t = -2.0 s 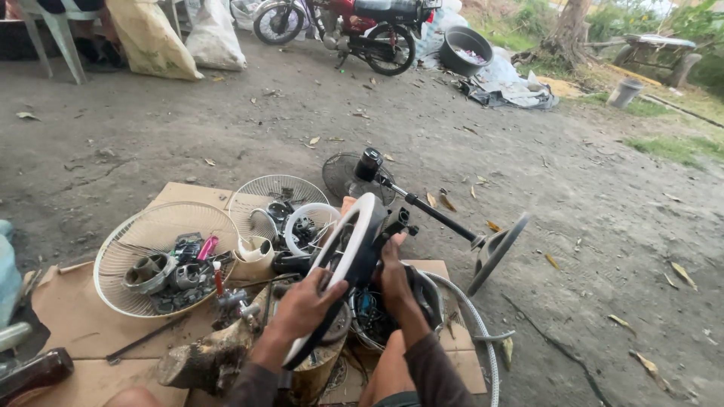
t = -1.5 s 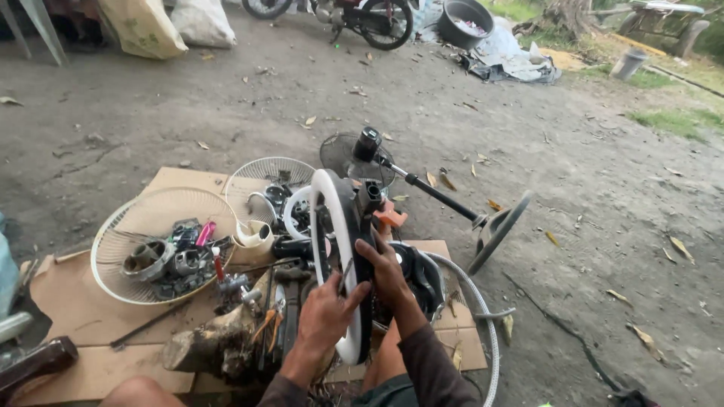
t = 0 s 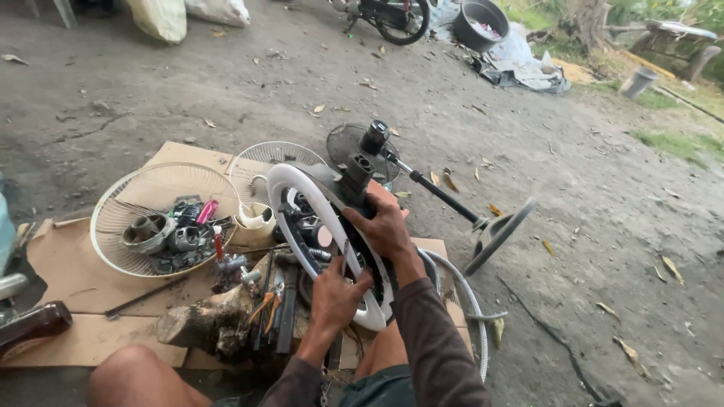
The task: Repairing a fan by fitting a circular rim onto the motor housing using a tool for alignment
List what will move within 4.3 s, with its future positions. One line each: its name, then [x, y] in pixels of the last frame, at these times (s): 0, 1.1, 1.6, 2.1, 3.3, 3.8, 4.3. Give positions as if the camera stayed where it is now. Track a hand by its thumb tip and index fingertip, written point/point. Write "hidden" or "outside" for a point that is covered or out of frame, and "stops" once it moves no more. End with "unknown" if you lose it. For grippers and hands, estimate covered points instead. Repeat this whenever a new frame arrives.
black and white circular rim: [334, 243] [330, 245] [325, 250] [330, 243] [349, 241] [350, 217] [337, 235]
long screwdriver with dark handle: [343, 267] [313, 242] [283, 236] [289, 240] [312, 270] [336, 241] [328, 228]
left hand: [376, 274]/[357, 270] [340, 235]/[318, 232] [301, 216]/[308, 237] [311, 219]/[324, 237] [316, 280]/[308, 265] [345, 251]/[335, 254] [338, 229]/[330, 251]
right hand: [341, 212]/[352, 208] [344, 216]/[347, 207] [341, 223]/[362, 206] [354, 202]/[383, 190] [377, 204]/[407, 191] [358, 222]/[343, 233] [344, 212]/[334, 229]

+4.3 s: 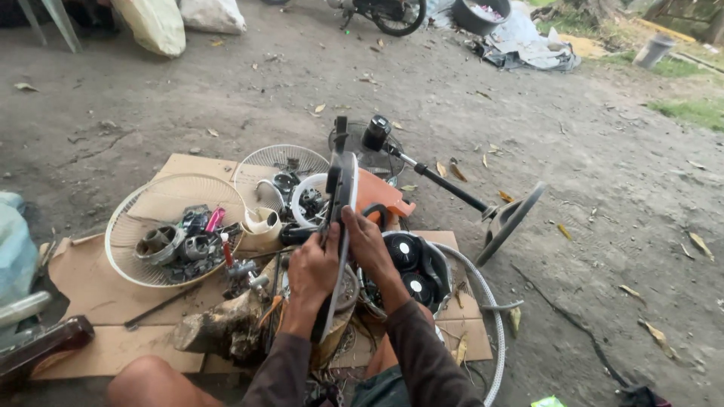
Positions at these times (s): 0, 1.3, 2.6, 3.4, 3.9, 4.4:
black and white circular rim: [338, 232] [320, 232] [343, 237] [335, 237] [333, 238] [330, 233]
long screwdriver with dark handle: [328, 226] [306, 227] [331, 303] [325, 246] [317, 249] [315, 247]
left hand: [338, 226]/[333, 249] [336, 223]/[324, 240] [325, 341]/[311, 296] [312, 271]/[319, 236] [288, 271]/[314, 244] [311, 269]/[305, 250]
right hand: [343, 209]/[335, 226] [349, 261]/[338, 256] [384, 176]/[373, 200] [355, 213]/[358, 207] [350, 216]/[352, 202] [341, 212]/[341, 175]

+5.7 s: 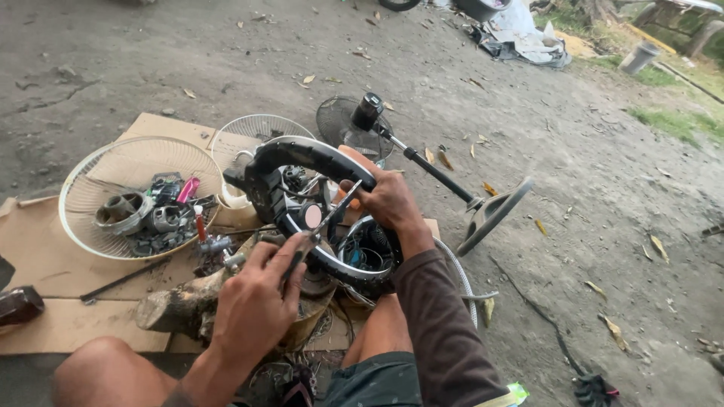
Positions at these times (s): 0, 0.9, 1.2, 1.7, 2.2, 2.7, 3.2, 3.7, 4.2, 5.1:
long screwdriver with dark handle: [316, 234] [308, 183] [342, 189] [346, 169] [340, 218] [342, 214] [339, 211] [332, 207] [329, 203] [328, 200]
left hand: [299, 266]/[301, 230] [296, 255]/[274, 203] [334, 218]/[328, 196] [346, 207]/[334, 178] [384, 243]/[361, 238] [391, 232]/[361, 227] [388, 235]/[358, 230] [384, 227]/[352, 220] [379, 220]/[344, 213] [397, 216]/[354, 212]
right hand: [343, 185]/[352, 180] [337, 191]/[346, 181] [333, 196]/[348, 186] [358, 191]/[360, 176] [351, 177]/[351, 198] [351, 183]/[356, 209] [355, 178]/[354, 194] [372, 181]/[359, 207] [384, 230]/[378, 251] [384, 219]/[375, 233]

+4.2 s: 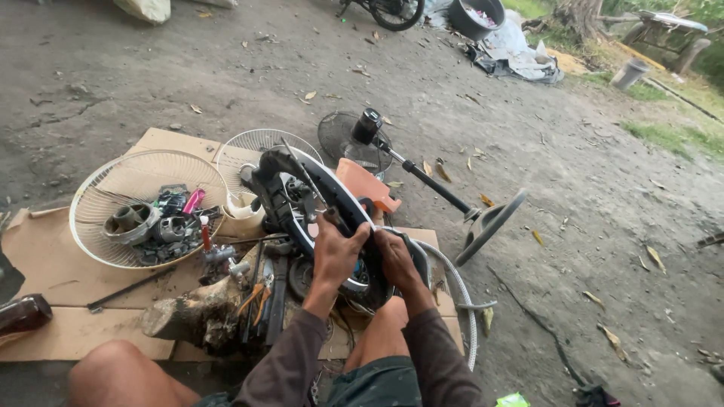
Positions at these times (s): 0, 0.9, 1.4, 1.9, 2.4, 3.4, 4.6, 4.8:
long screwdriver with dark handle: [325, 207] [324, 204] [335, 214] [328, 218] [334, 231] [345, 272] [323, 288] [324, 283]
left hand: [372, 223]/[339, 216] [389, 218]/[348, 216] [349, 233]/[334, 231] [337, 241]/[326, 245] [349, 253]/[339, 237] [349, 293]/[341, 271] [308, 308]/[314, 281] [299, 301]/[318, 279]
right hand: [378, 233]/[373, 254] [378, 222]/[369, 236] [386, 219]/[374, 233] [384, 225]/[370, 237] [389, 220]/[379, 246] [391, 218]/[377, 242] [386, 222]/[358, 243] [383, 223]/[358, 239]

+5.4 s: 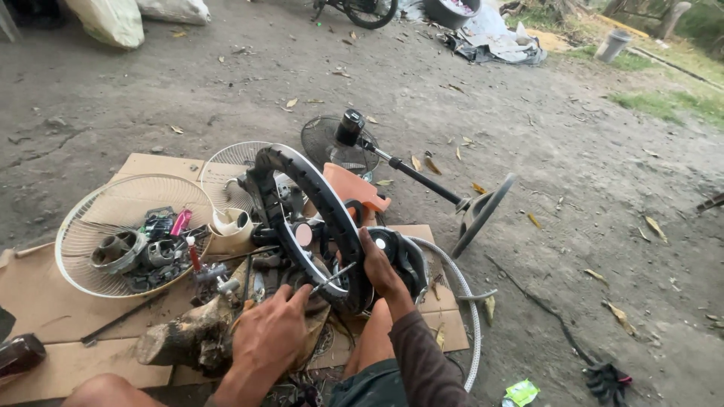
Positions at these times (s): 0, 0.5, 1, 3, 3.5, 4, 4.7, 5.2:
black and white circular rim: [312, 230] [320, 229] [315, 237] [325, 243] stops
long screwdriver with dark handle: [313, 291] [313, 295] [291, 316] hidden hidden [275, 315] [276, 311] [286, 308]
left hand: [295, 306]/[303, 281] [300, 315]/[303, 289] [277, 341]/[275, 318] unknown
right hand: [365, 231]/[346, 248] [375, 232]/[349, 254] [369, 234]/[348, 254] [345, 218]/[344, 243] [346, 216]/[346, 246] [344, 218]/[336, 245] [344, 215]/[334, 244] [349, 213]/[341, 242]

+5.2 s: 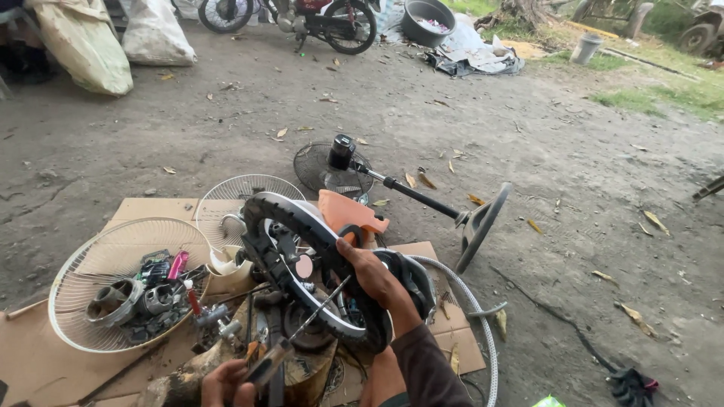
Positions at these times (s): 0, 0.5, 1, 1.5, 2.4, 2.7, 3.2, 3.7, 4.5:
black and white circular rim: [317, 274] [319, 272] [317, 271] [316, 274] [309, 266] [309, 264] [306, 261] [301, 264] [291, 268]
long screwdriver with dark handle: [288, 341] [285, 339] [286, 343] [287, 345] [281, 330] [269, 333] [277, 336] [275, 347] [265, 352]
left hand: [251, 385]/[246, 369] [255, 387]/[247, 362] [262, 393]/[255, 374] [264, 398]/[255, 375] [256, 372]/[241, 352] [238, 366]/[232, 344] [257, 378]/[245, 350] [256, 390]/[246, 353] [252, 387]/[240, 355]
right hand: [343, 240]/[337, 270] [346, 240]/[338, 268] [343, 241]/[336, 269] [342, 244]/[338, 273] [335, 240]/[334, 267] [335, 244]/[330, 268] [335, 245]/[330, 270] [329, 250]/[324, 272] [320, 254]/[318, 277]

